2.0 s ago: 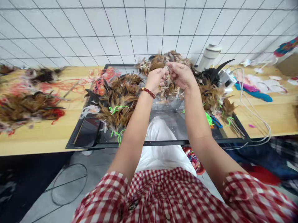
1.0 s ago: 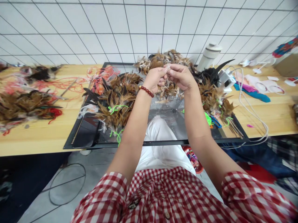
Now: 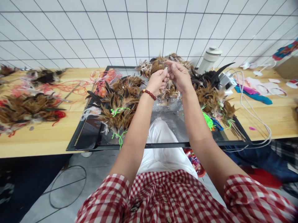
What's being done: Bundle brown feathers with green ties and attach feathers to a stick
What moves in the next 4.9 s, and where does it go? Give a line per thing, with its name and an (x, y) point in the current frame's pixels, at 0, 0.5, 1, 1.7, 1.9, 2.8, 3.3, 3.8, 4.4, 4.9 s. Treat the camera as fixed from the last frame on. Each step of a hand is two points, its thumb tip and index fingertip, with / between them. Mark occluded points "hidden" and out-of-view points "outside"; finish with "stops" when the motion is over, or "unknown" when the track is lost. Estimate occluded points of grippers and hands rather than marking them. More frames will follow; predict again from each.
brown feather bundle: (168, 79) (156, 87) (150, 91) (154, 90) (154, 90) (157, 89) (162, 92) (157, 92) (156, 90) (164, 91)
left hand: (168, 68)/(168, 75) (157, 75)/(158, 83) (148, 78)/(149, 86) (153, 79)/(154, 84) (151, 78)/(154, 82) unknown
right hand: (168, 61)/(164, 65) (168, 77)/(169, 77) (164, 105)/(162, 103) (150, 80)/(157, 84) (148, 83)/(156, 87) (154, 85)/(154, 81) (158, 82)/(162, 83) (170, 88)/(171, 87) (172, 86)/(171, 88) (166, 84)/(165, 85)

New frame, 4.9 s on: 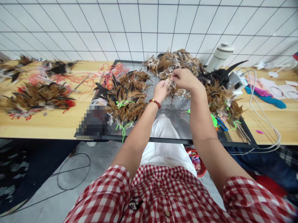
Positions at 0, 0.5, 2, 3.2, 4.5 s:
brown feather bundle: (169, 87) (168, 87) hidden (158, 88) (165, 87)
right hand: (172, 80)/(171, 81) (168, 81)/(169, 81) (175, 76)/(172, 79) (177, 80)/(177, 80) (169, 83)/(168, 84)

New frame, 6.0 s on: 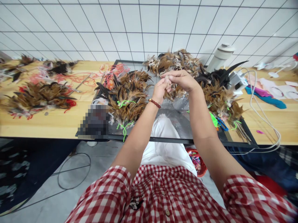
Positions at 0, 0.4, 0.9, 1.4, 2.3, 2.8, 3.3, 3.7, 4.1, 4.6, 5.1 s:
brown feather bundle: (168, 87) (168, 87) (170, 87) (169, 83) (164, 90) (172, 97) (178, 102) (180, 100) (185, 105) (181, 101) (177, 100)
green tie: hidden hidden hidden hidden hidden (198, 115) (202, 100) (188, 96) (190, 97) (184, 96) (181, 87)
left hand: (167, 73)/(169, 79) (165, 73)/(169, 77) (168, 72)/(171, 78) (168, 75)/(169, 77) (157, 76)/(162, 77) (170, 81)/(173, 84) (183, 85)/(183, 89) (187, 92)/(184, 98) (192, 104)/(190, 108) (184, 96)/(183, 101) (180, 83)/(182, 90)
right hand: (166, 77)/(162, 78) (166, 78)/(161, 74) (168, 74)/(163, 77) (166, 72)/(166, 76) (202, 97)/(202, 98) (198, 117)/(197, 116) (204, 101)/(206, 103) (191, 99)/(189, 99) (187, 94)/(186, 97) (187, 101)/(185, 103) (184, 84)/(182, 87)

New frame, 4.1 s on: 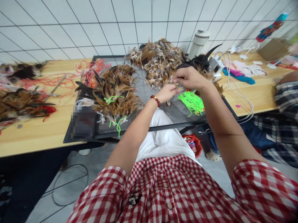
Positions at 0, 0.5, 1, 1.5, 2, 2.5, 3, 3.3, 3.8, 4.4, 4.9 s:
brown feather bundle: (173, 92) (169, 90) (165, 89) (164, 89) (166, 90) (168, 90) (167, 86) (166, 86) (163, 84) (167, 84) (168, 82)
green tie: (176, 84) (171, 84) (167, 75) (165, 79) (170, 79) (170, 80) (167, 78) (167, 78) (164, 77) (168, 79) (168, 78)
left hand: (179, 90)/(178, 95) (170, 84)/(171, 89) (165, 71)/(168, 78) (163, 74)/(165, 80) (167, 82)/(167, 86) (168, 82)/(168, 88) (169, 78)/(170, 81) (168, 78)/(169, 80) (164, 76)/(165, 77) (167, 77)/(166, 77) (167, 72)/(166, 77)
right hand: (173, 81)/(173, 84) (174, 88)/(173, 91) (169, 72)/(168, 75) (165, 78)/(167, 82) (172, 75)/(171, 78) (172, 73)/(168, 76) (169, 78)/(170, 79) (167, 80)/(169, 80) (163, 81)/(167, 84) (171, 72)/(173, 79) (173, 73)/(173, 78)

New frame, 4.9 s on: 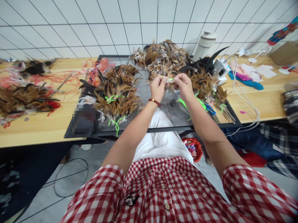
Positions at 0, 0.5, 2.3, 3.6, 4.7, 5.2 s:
brown feather bundle: (169, 84) (170, 84) (178, 72) hidden hidden hidden
left hand: (169, 74)/(168, 79) (163, 69)/(164, 77) (168, 79)/(166, 80) (158, 82)/(158, 80) (165, 81)/(162, 82) (163, 77)/(161, 79)

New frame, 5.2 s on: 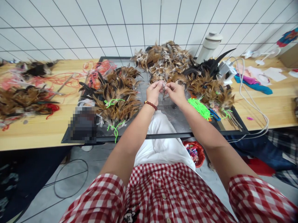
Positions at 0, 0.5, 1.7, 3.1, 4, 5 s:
left hand: (165, 80)/(163, 82) (168, 84)/(167, 86) (170, 82)/(170, 84) (170, 82)/(169, 87) (171, 83)/(168, 88) (170, 87)/(170, 90)
right hand: (163, 87)/(164, 90) (167, 81)/(167, 83) (167, 81)/(166, 82) (166, 83)/(167, 85) (176, 85)/(176, 87) (170, 87)/(168, 89)

